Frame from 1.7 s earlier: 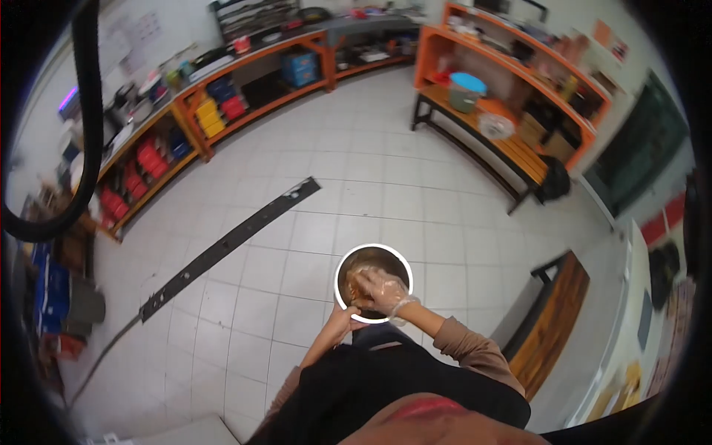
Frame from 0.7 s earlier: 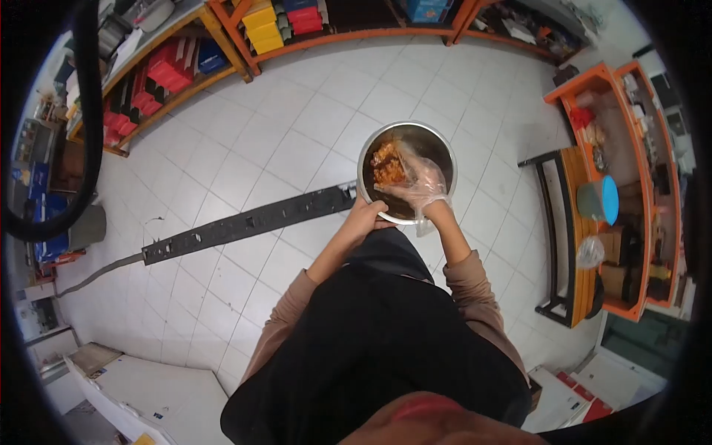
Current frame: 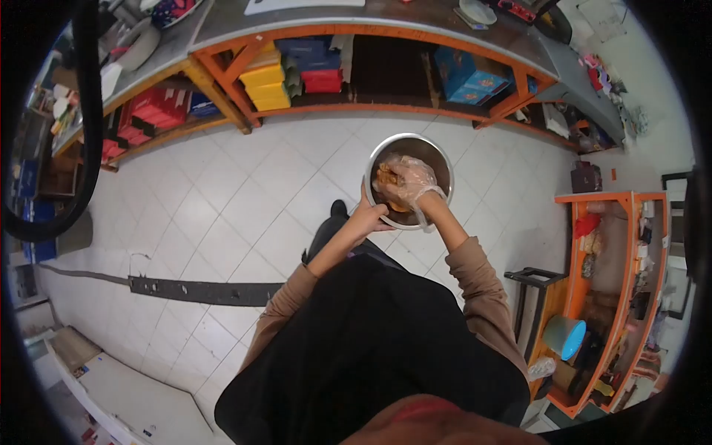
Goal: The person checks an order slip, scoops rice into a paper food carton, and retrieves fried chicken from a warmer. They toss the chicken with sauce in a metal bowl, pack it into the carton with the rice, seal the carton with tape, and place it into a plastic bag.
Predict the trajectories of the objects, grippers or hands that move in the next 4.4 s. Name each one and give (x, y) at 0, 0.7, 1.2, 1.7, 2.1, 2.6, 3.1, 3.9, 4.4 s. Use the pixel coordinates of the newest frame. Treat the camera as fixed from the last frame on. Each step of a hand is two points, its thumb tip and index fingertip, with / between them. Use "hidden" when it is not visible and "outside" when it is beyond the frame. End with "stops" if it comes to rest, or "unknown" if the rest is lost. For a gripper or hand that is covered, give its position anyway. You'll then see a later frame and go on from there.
stainless steel mixing bowl: (408, 181) (427, 29) (410, 8) (392, 4) (388, 1) outside stops
sauced fried chicken piece: (387, 181) (428, 31) (404, 14) outside (388, 6) (376, 2) outside (372, 7) outside
left hand: (385, 211)/(365, 177) (412, 45)/(392, 31) (394, 19)/(386, 16) (382, 16)/(368, 12) (383, 15)/(368, 13) (378, 14)/(370, 14) (381, 11)/(362, 12) stops
right hand: (381, 185)/(389, 164) (427, 30)/(429, 24) (396, 19)/(394, 20) outside (390, 9)/(388, 3) (379, 10)/outside outside (381, 11)/outside (376, 4)/outside

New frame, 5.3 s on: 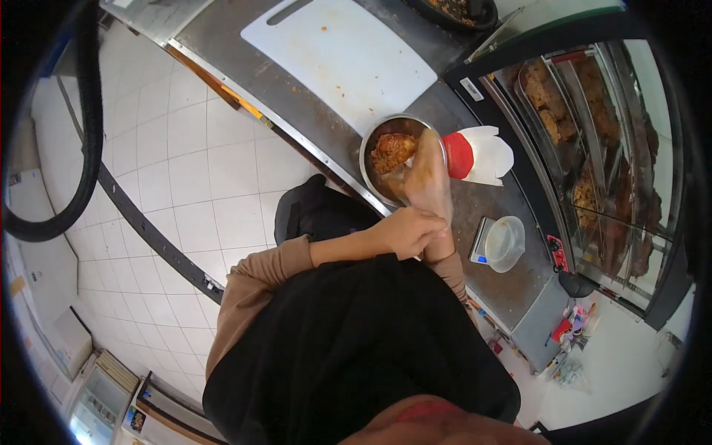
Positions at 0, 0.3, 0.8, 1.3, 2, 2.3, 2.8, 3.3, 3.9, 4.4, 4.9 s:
sauced fried chicken piece: (393, 152) (387, 144) (390, 147) (398, 148) (419, 149) (407, 151) (400, 146) (395, 157) (385, 147) (394, 153) (453, 149)
left hand: (440, 239)/(436, 233) (399, 231)/(393, 223) (377, 211)/(377, 201) (365, 194)/(365, 188) (367, 185)/(361, 187) (367, 183)/(362, 184) (366, 181)/(358, 183) (366, 174)/(359, 177) (372, 178)/(363, 183) (366, 167)/(363, 169) (367, 162)/(365, 155)
right hand: (427, 137)/(407, 134) (374, 160)/(397, 129) (393, 173)/(407, 132) (390, 164)/(402, 124) (436, 149)/(424, 138) (417, 150)/(415, 135) (398, 159)/(412, 137) (408, 149)/(407, 140) (375, 159)/(394, 133) (397, 158)/(418, 135) (433, 163)/(464, 131)

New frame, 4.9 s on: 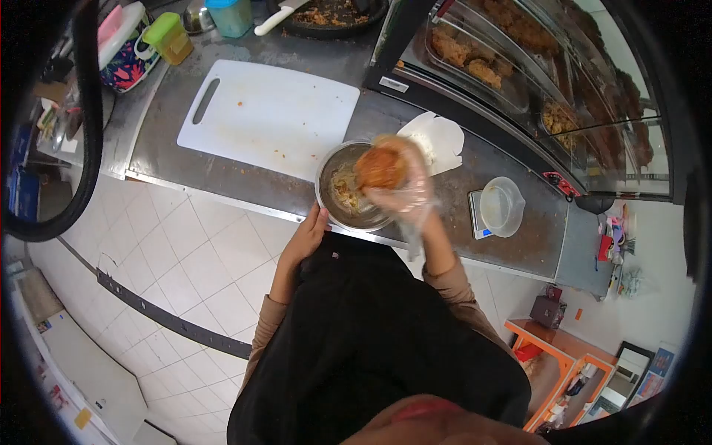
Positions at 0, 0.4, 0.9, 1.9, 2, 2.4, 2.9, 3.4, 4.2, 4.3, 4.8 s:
sauced fried chicken piece: (380, 168) (444, 133) (416, 143) stops
left hand: (325, 209)/(325, 200) (328, 207)/(329, 200) (327, 210)/(326, 199) (331, 188)/(326, 173) (329, 188)/(326, 175) (326, 186)/(327, 179) (293, 188)/(324, 177) (286, 186)/(318, 179) (310, 190)/(318, 191) (300, 187)/(307, 184) (316, 169)/(315, 152)
right hand: (370, 189)/(383, 145) (432, 145)/(448, 113) (422, 155)/(421, 143) (339, 194)/(332, 177) (345, 190)/(335, 183) (339, 197)/(331, 186) (342, 197)/(328, 181) (423, 148)/(419, 137) (443, 140)/(435, 133) (453, 133)/(442, 122) (372, 175)/(372, 178)

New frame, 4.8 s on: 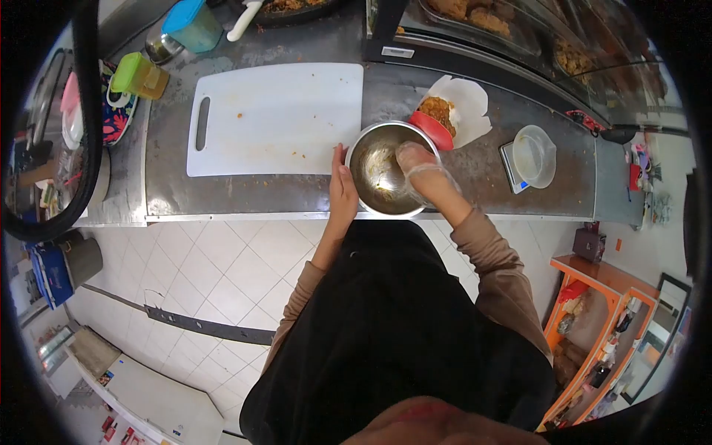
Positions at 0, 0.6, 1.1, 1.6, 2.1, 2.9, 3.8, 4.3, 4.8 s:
left hand: (344, 167)/(337, 146) (320, 173)/(348, 152) (287, 174)/(321, 153) (527, 206)/(526, 216) (580, 253)/(579, 256) (621, 237)/(621, 235) (616, 249)/(614, 244) (606, 279)/(606, 269) (483, 293)/(451, 300)
right hand: (400, 153)/(400, 155) (387, 204)/(372, 197) (452, 105)/(449, 101) (595, 185)/(595, 179) (580, 267)/(578, 254) (615, 245)/(616, 244) (644, 248)/(646, 237) (601, 267)/(587, 277) (531, 247)/(528, 222)

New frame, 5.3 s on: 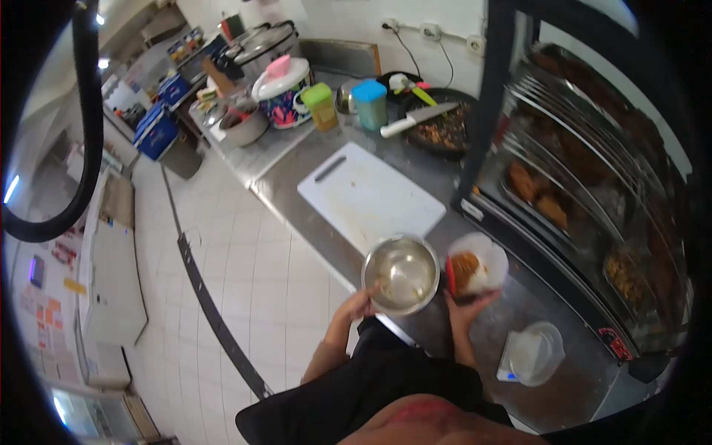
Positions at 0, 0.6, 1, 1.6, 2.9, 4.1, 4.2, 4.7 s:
stainless steel mixing bowl: (400, 275) (319, 49) (351, 71) (347, 69) hidden hidden hidden hidden
sauced fried chicken piece: (464, 268) (462, 263) (453, 256) (457, 268) (603, 442) (628, 415) stops
red and white paper food carton: (475, 268) (466, 280) (455, 272) (462, 282) (604, 442) hidden hidden hidden
white printed order slip: hidden hidden hidden (657, 85) (586, 427) (615, 425) stops
left hand: (375, 279)/(384, 281) (300, 63)/(320, 64) (342, 74)/(348, 79) (332, 60)/(330, 61) (607, 416)/(596, 422) (601, 442)/(602, 438) (605, 434)/(605, 431) (608, 430)/(609, 429)
right hand: (446, 292)/(499, 286) (443, 280)/(476, 292) (432, 267)/(470, 294) (440, 278)/(472, 293) (595, 440)/outside unknown

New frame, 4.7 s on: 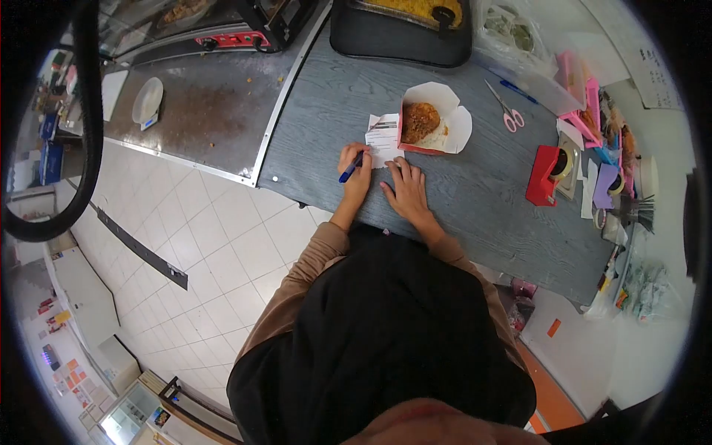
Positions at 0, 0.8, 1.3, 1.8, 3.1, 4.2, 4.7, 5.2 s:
sauced fried chicken piece: (419, 121) (419, 121) (430, 111) (418, 142) hidden hidden hidden hidden
red and white paper food carton: (433, 120) (433, 120) (432, 122) (432, 142) (433, 141) (476, 166) (515, 253) (569, 252)
white printed order slip: (384, 141) (386, 140) (386, 140) (386, 140) (386, 140) (476, 167) (514, 254) (570, 253)
blue ballpoint pen: (352, 167) (356, 156) (378, 126) stops
left hand: (367, 154)/(368, 151) (351, 146)/(352, 133) (428, 116)/(429, 92) (405, 145)/(412, 119) (432, 153)/(433, 121) (479, 150)/(487, 140) (512, 228)/(514, 227) (555, 192)/(552, 194)
right hand: (384, 184)/(391, 163) (403, 183)/(406, 168) (449, 115)/(453, 97) (436, 157)/(446, 162) (445, 137)/(443, 115) (476, 176)/(493, 166) (500, 270)/(529, 250) (550, 262)/(581, 254)

